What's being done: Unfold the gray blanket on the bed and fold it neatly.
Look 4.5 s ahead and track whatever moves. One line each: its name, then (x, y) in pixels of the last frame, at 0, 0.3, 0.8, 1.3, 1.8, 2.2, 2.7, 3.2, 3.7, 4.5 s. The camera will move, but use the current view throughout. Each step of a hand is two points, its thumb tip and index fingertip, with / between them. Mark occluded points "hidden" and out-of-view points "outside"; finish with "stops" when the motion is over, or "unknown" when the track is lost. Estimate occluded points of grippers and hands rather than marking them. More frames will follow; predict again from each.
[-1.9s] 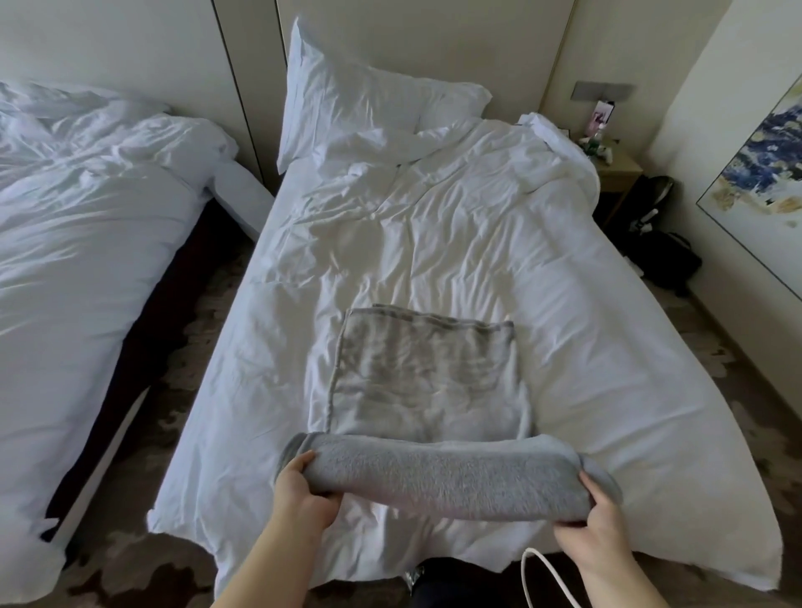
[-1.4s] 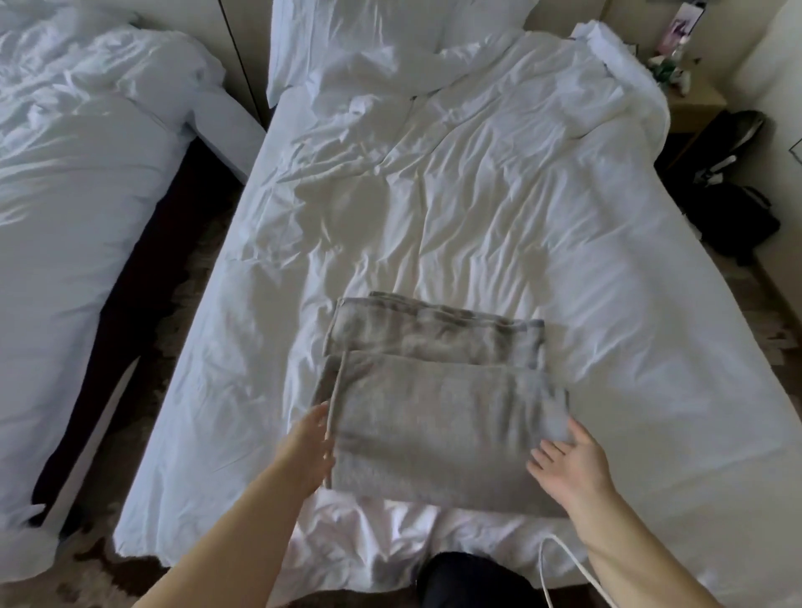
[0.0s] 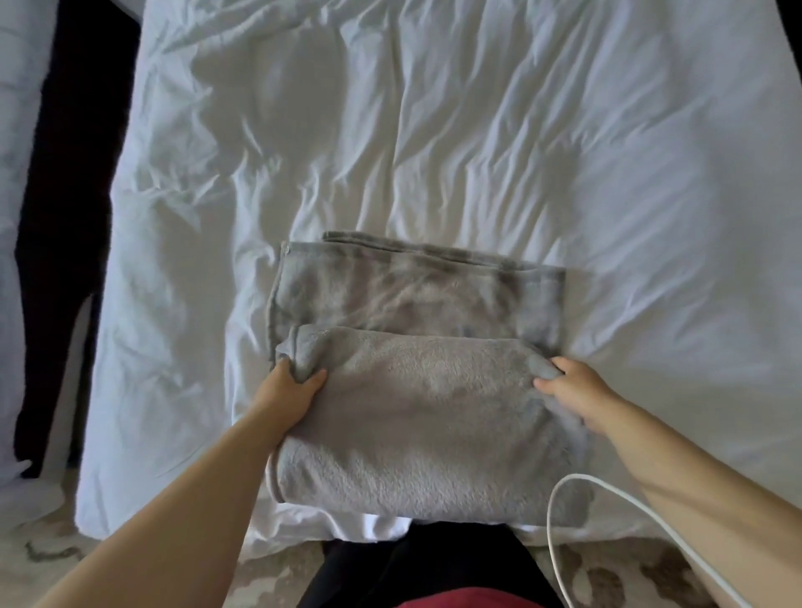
light gray fleece blanket: (424, 382) (421, 384) (414, 367) (411, 386) (422, 412) (428, 427) (429, 424) (430, 419) (428, 425) (424, 423)
left hand: (325, 367)/(302, 367) (307, 370)/(286, 362) (362, 279)/(372, 221) (363, 295)/(364, 285) (297, 361)/(307, 326) (283, 438)/(303, 379) (304, 429)/(305, 385) (317, 394)/(314, 383) (284, 409)/(292, 385) (431, 429)/(438, 405)
right hand: (533, 380)/(532, 377) (539, 379)/(552, 379) (475, 288)/(490, 248) (494, 309)/(492, 291) (540, 358)/(524, 348) (546, 454)/(522, 399) (566, 411)/(549, 369) (574, 415)/(569, 376) (581, 419)/(578, 442) (545, 422)/(535, 437)

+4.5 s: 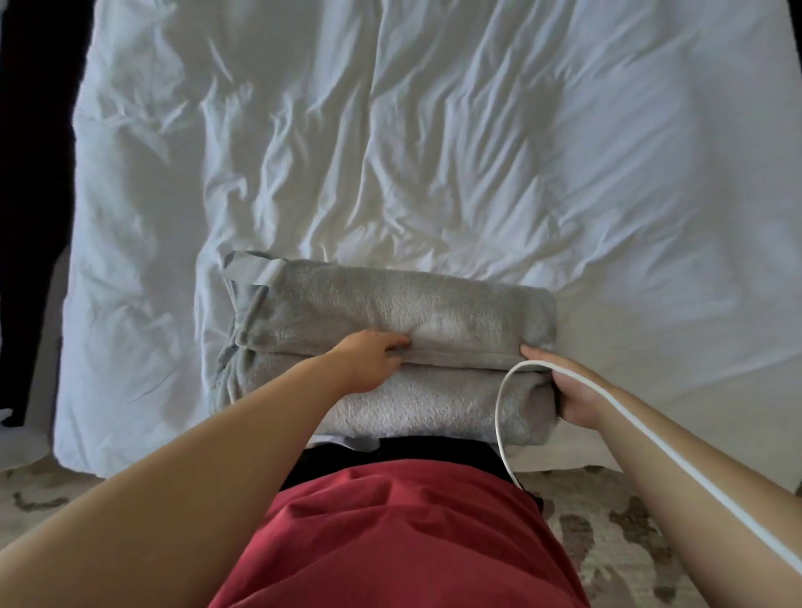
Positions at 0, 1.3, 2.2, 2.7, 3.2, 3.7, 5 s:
light gray fleece blanket: (395, 351) (283, 366) (294, 359) (288, 358) (293, 351) (292, 345) (313, 349)
left hand: (400, 353)/(409, 335) (219, 371)/(233, 350) (256, 378)/(246, 338) (254, 348)/(220, 331) (274, 349)/(252, 331) (287, 344)/(260, 330) (318, 289)/(315, 249)
right hand: (513, 348)/(503, 366) (283, 369)/(272, 356) (284, 326)/(263, 318) (257, 331)/(229, 314) (269, 327)/(249, 311) (280, 328)/(262, 314) (371, 289)/(393, 268)

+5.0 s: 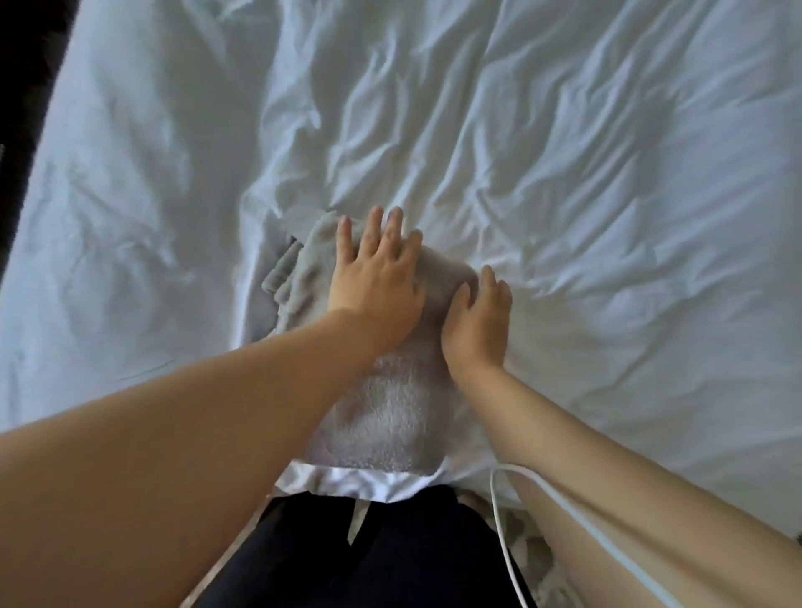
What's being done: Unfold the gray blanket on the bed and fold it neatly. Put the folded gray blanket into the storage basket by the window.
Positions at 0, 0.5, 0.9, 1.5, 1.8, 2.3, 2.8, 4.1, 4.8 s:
light gray fleece blanket: (382, 345) (366, 337) (364, 330) (362, 324) (352, 347) (366, 325) (365, 317) (338, 336) hidden
left hand: (414, 272)/(414, 220) (369, 276)/(370, 246) (364, 276)/(364, 244) (363, 273)/(357, 243) (357, 279)/(358, 234) (350, 313)/(350, 269) (356, 300)/(355, 260) (271, 327)/(258, 329) unknown
right hand: (469, 284)/(491, 264) (437, 293)/(455, 276) (422, 289)/(443, 270) (413, 293)/(442, 270) (374, 315)/(391, 276) (384, 308)/(404, 267) (385, 295)/(403, 262) (414, 279)/(400, 282) unknown

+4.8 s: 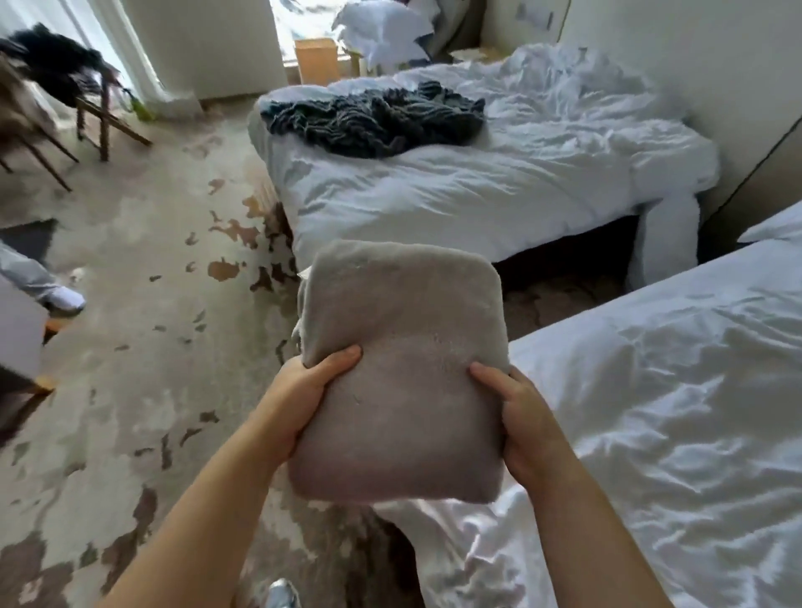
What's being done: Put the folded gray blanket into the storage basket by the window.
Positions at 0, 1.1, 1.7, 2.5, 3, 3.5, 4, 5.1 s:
light gray fleece blanket: (401, 370) (91, 159) (57, 90) (129, 22) (154, 5) outside outside outside
left hand: (360, 355)/(363, 362) (46, 140)/(68, 160) (11, 72)/(30, 91) (106, 13)/(111, 23) outside/(142, 7) outside outside outside
right hand: (466, 368)/(460, 360) (132, 136)/(140, 144) (92, 80)/(97, 88) (152, 16)/(153, 21) outside/(172, 3) outside outside outside

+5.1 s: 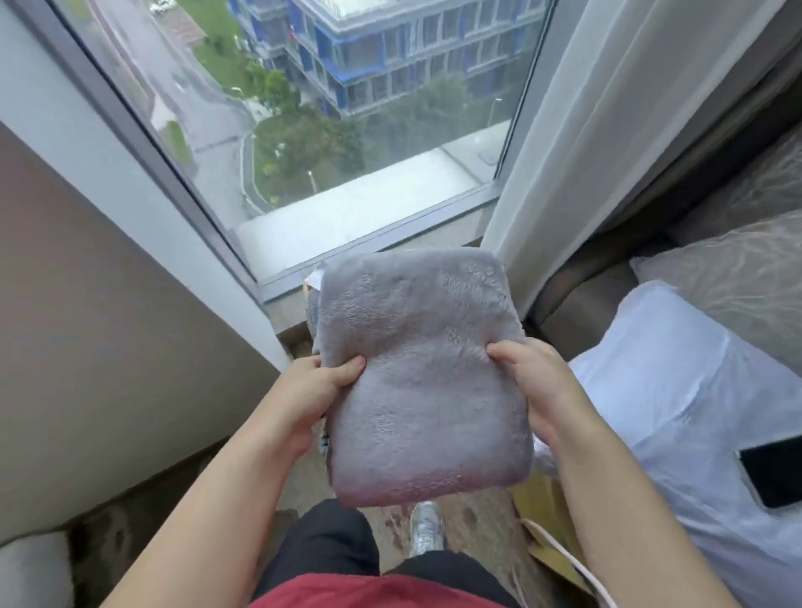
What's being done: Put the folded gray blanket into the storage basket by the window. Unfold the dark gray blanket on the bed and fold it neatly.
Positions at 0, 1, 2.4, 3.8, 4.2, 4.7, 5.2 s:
light gray fleece blanket: (422, 374) (353, 270) (371, 326) (372, 329) (372, 329) (372, 329) hidden
left hand: (369, 361)/(370, 366) (327, 276)/(330, 282) (351, 331)/(340, 331) (334, 260)/(343, 263) (249, 140)/(262, 131) (147, 407)/(158, 375) outside
right hand: (485, 351)/(472, 347) (380, 264)/(380, 264) (389, 322)/(397, 313) (348, 259)/(349, 266) (303, 117)/(297, 120) (189, 296)/(206, 293) outside

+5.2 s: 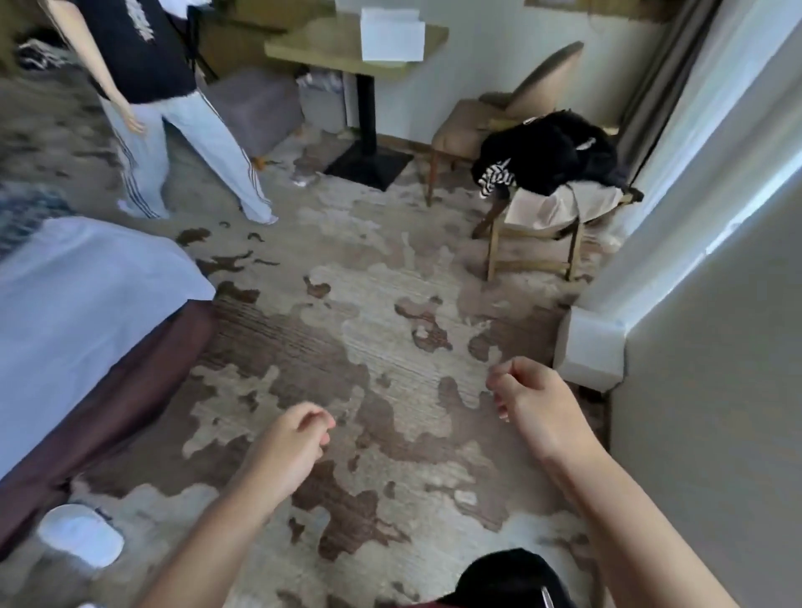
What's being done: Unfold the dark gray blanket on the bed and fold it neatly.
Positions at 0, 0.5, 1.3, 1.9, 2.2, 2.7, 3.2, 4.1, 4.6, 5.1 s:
dark gray ribbed blanket: (25, 216) (25, 216) (25, 216) (25, 216) outside outside outside outside outside outside
left hand: (324, 420)/(333, 430) (258, 208)/(265, 218) (109, 121)/(114, 125) (38, 136)/(45, 132) (4, 179)/(8, 174) outside (19, 176)/(28, 191) outside outside outside
right hand: (490, 377)/(493, 396) (368, 243)/(368, 247) (197, 122)/(194, 123) (78, 93)/(77, 89) outside outside outside outside outside outside

